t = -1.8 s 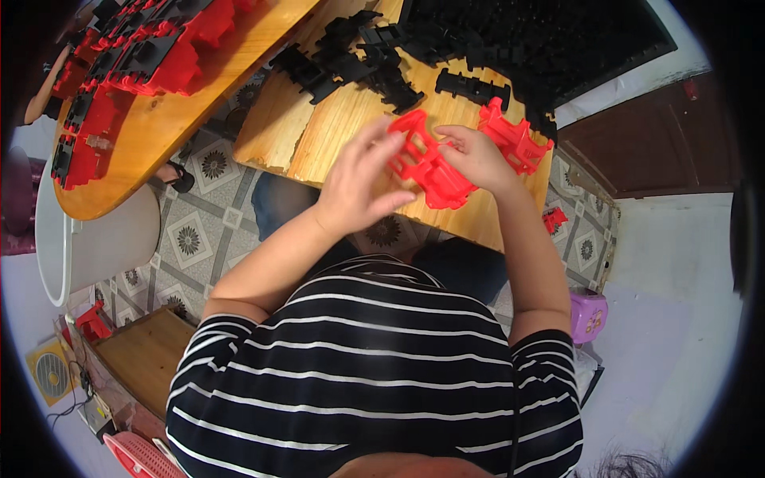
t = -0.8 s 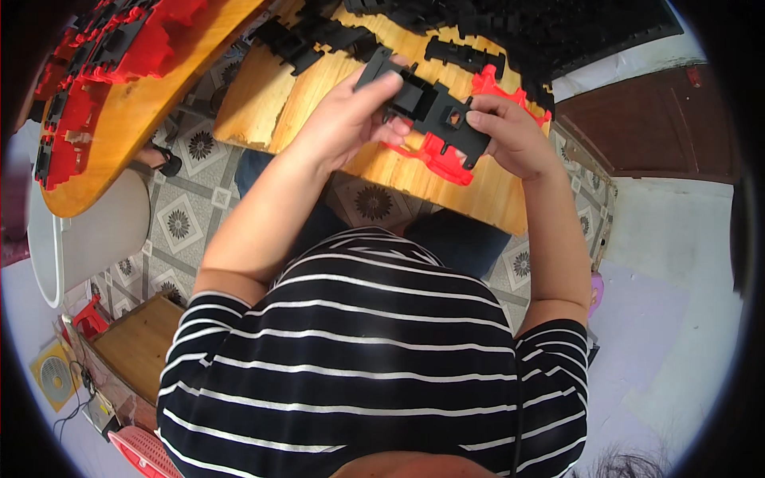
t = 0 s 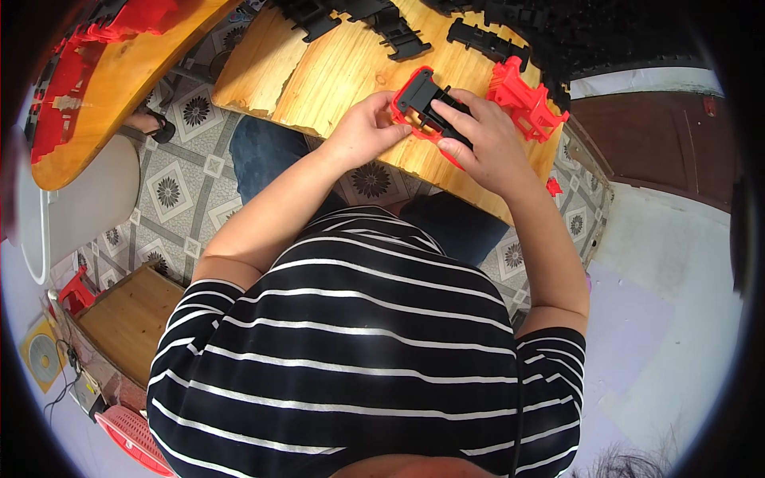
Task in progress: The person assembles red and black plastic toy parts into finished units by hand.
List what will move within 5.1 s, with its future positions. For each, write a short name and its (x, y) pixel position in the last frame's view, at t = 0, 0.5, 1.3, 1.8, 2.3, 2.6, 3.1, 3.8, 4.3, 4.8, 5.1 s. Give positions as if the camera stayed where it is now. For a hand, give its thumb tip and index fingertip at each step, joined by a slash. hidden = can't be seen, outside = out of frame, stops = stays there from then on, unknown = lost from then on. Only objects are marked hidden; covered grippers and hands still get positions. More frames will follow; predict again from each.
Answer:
red plastic toy car body: (433, 122) (428, 110) (330, 88) (352, 86) stops
black plastic toy chassis: (435, 105) (435, 96) (332, 74) (354, 73) stops
red plastic toy car body: (525, 99) (525, 99) (525, 99) (501, 141) (502, 148) (498, 153) (496, 135) (543, 188) (483, 138) stops
black plastic toy chassis: (488, 43) (488, 43) (488, 43) (488, 43) (488, 43) (488, 43) (481, 48) (546, 155) (493, 125) (491, 124) (495, 130)
left hand: (409, 132)/(404, 103) (415, 84)/(423, 95) (293, 60)/(294, 62) (457, 180)/(487, 136) (493, 224)/(501, 196) (470, 192)/(489, 159) (464, 164)/(475, 141) (533, 144)/(540, 109) (432, 138)/(430, 113) (442, 98)/(457, 120) (458, 103)/(458, 115)
right hand: (444, 143)/(442, 105) (444, 132)/(450, 98) (509, 104)/(552, 91) (522, 159)/(523, 147) (514, 160)/(514, 146) (506, 142)/(491, 130) (504, 66)/(504, 50) (531, 192)/(558, 131) (494, 151)/(502, 115) (486, 155)/(492, 118) (521, 134)/(535, 115)

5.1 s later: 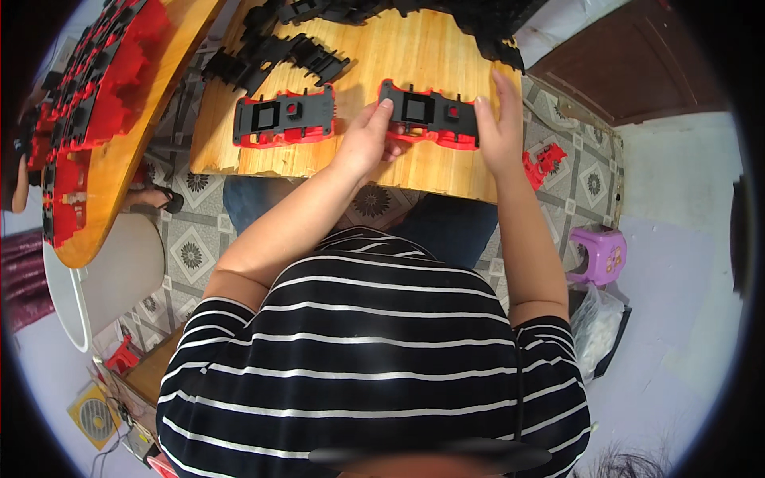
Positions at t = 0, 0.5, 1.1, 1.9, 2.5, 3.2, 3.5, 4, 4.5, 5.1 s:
red plastic toy car body: (285, 124) (285, 124) (285, 124) (285, 124) (285, 124) (285, 124) (300, 123) outside outside outside
black plastic toy chassis: (283, 114) (283, 114) (283, 114) (283, 114) (283, 114) (283, 114) (297, 111) outside outside hidden
red plastic toy car body: (428, 124) (428, 130) (436, 140) (366, 149) outside hidden hidden hidden hidden hidden
black plastic toy chassis: (429, 111) (433, 120) (441, 130) (355, 144) outside hidden hidden hidden hidden hidden
left hand: (387, 100)/(398, 110) (385, 100)/(401, 103) (405, 96)/(415, 96) (287, 123)/(303, 98) (91, 169)/(54, 197) (86, 166)/(54, 179) (222, 151)/(186, 115) (210, 168)/(144, 134) (311, 158)/(298, 119) (333, 155)/(321, 111)
right hand: (458, 103)/(469, 79) (474, 113)/(460, 108) (488, 113)/(465, 108) (437, 147)/(421, 97) outside (204, 9)/outside (352, 148)/(316, 97) outside outside outside

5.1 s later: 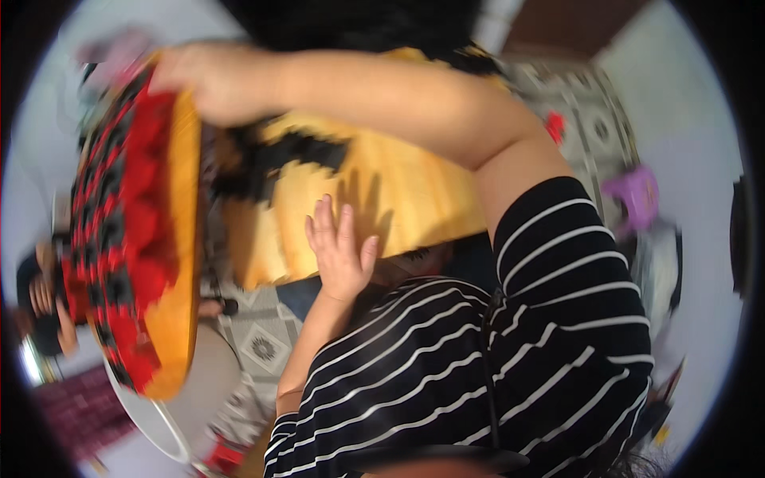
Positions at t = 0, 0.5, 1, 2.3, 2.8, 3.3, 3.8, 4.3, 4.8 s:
red plastic toy car body: hidden hidden hidden (478, 115) (428, 155) (424, 188) (420, 184) (436, 201) (436, 201)
black plastic toy chassis: hidden hidden hidden hidden hidden hidden (477, 53) (483, 169) (420, 187)
red plastic toy car body: hidden hidden hidden (423, 147) (296, 224) stops
left hand: (377, 236)/(353, 202) (475, 205)/(472, 166) (485, 217)/(467, 180) (440, 172)/(371, 144) (318, 273)/(266, 279) (380, 267)/(334, 249) (405, 218)/(396, 197) (435, 216)/(407, 167) (416, 200)/(386, 160)
right hand: (196, 87)/(163, 89) (529, 211)/(534, 197) (490, 157)/(486, 145) (528, 193)/(572, 134) (444, 171)/(417, 165) (435, 188)/(435, 201) (463, 81)/(475, 61) (455, 140)/(474, 137) (435, 220)/(421, 174)

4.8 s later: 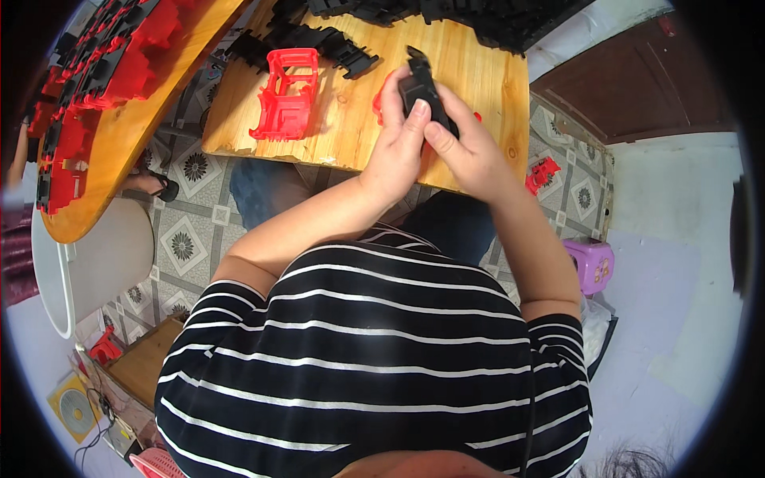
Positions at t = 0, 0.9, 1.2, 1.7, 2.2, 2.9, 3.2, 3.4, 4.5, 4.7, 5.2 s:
red plastic toy car body: (385, 108) (416, 126) (418, 127) (420, 135) (421, 141) (430, 137) (432, 142) (410, 158) (91, 140) (93, 135) (86, 145)
black plastic toy chassis: (427, 96) (419, 110) (421, 111) (423, 119) (427, 126) (435, 125) (435, 129) (411, 143) (77, 138) (79, 133) (74, 139)
left hand: (418, 104)/(404, 70) (375, 88)/(394, 97) (377, 90)/(397, 99) (385, 90)/(407, 101) (386, 94)/(398, 104) (398, 90)/(407, 94) (400, 91)/(406, 92) (365, 104)/(377, 99) (106, 136)/(73, 143) (108, 128)/(74, 141) (95, 143)/(73, 146)
right hand: (430, 123)/(433, 84) (428, 132)/(420, 105) (436, 134)/(421, 113) (434, 129)/(421, 115) (463, 122)/(449, 117) (476, 117)/(460, 114) (447, 168)/(460, 120) (441, 183)/(445, 121) (126, 127)/(103, 100) (154, 95)/(141, 68) (154, 101)/(128, 77)

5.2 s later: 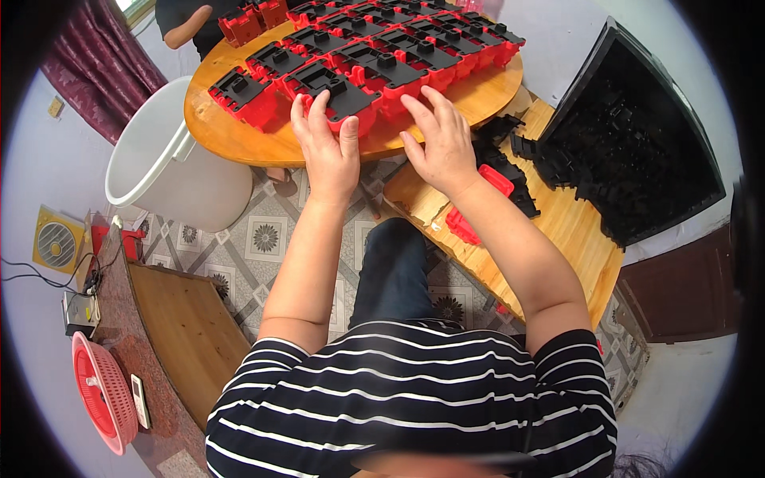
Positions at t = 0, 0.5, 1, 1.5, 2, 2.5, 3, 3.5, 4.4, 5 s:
red plastic toy car body: (480, 203) (480, 203) (531, 249) (545, 279) (549, 263) (545, 262) (545, 262) (535, 262) (530, 262) (528, 261)
black plastic toy chassis: (521, 194) (521, 194) (521, 194) (521, 194) (518, 192) (574, 232) (586, 253) (540, 252) stops
left hand: (352, 117)/(321, 93) (434, 220)/(414, 174) (507, 292)/(510, 270) (532, 272)/(539, 235) (533, 254)/(534, 242) (556, 198)/(552, 188) (573, 237)/(592, 206) (507, 238)/(513, 233) (516, 220)/(522, 230) (518, 213)/(523, 222)
right hand: (408, 134)/(409, 99) (493, 146)/(499, 122) (529, 277)/(525, 262) (544, 275)/(538, 273) (528, 219)/(532, 194) (586, 261)/(595, 224) (584, 278)/(586, 235) (541, 274)/(547, 241) (562, 256)/(551, 250) (565, 253)/(557, 246)

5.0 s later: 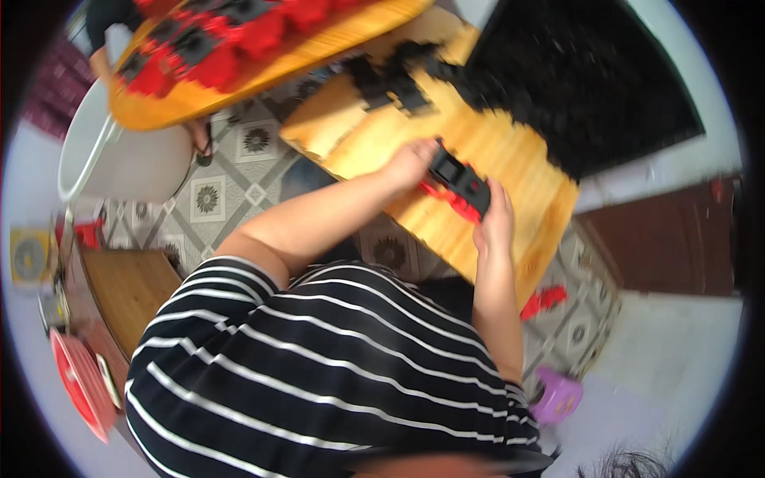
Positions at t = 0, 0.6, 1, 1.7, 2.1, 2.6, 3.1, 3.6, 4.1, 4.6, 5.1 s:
red plastic toy car body: (209, 57) (209, 57) (209, 57) (209, 57) (209, 57) (209, 57) (209, 57) (187, 54) (172, 54) stops
black plastic toy chassis: (197, 43) (197, 43) (197, 43) (197, 43) (197, 43) (197, 43) (197, 43) (181, 44) (166, 43) stops
red plastic toy car body: (452, 191) (390, 152) (132, 196) (105, 165) (128, 131) (173, 85) (138, 93) (149, 90) (139, 84) (138, 76) hidden
black plastic toy chassis: (459, 178) (373, 146) (118, 202) (98, 162) (120, 125) (166, 71) (133, 83) (144, 81) (135, 76) (134, 66) hidden
assembled red and black toy car: (250, 14) (250, 14) (250, 14) (250, 14) (250, 14) (250, 14) (250, 14) (233, 14) (214, 15) (207, 15) (207, 15)
left hand: (432, 138)/(442, 148) (329, 155)/(298, 104) (116, 208)/(115, 184) (89, 170)/(94, 151) (108, 135)/(115, 116) (141, 79)/(145, 83) (148, 90)/(107, 86) (174, 81)/(156, 69) (161, 77)/(147, 66) (134, 44)/(119, 29) outside
right hand: (496, 182)/(488, 175) (391, 201)/(463, 144) (180, 226)/(144, 184) (158, 106)/(158, 91) (172, 114)/(169, 106) (228, 96)/(220, 78) (219, 82)/(221, 31) (211, 79)/(200, 35) (193, 72)/(183, 34) (227, 29)/outside (341, 31)/outside

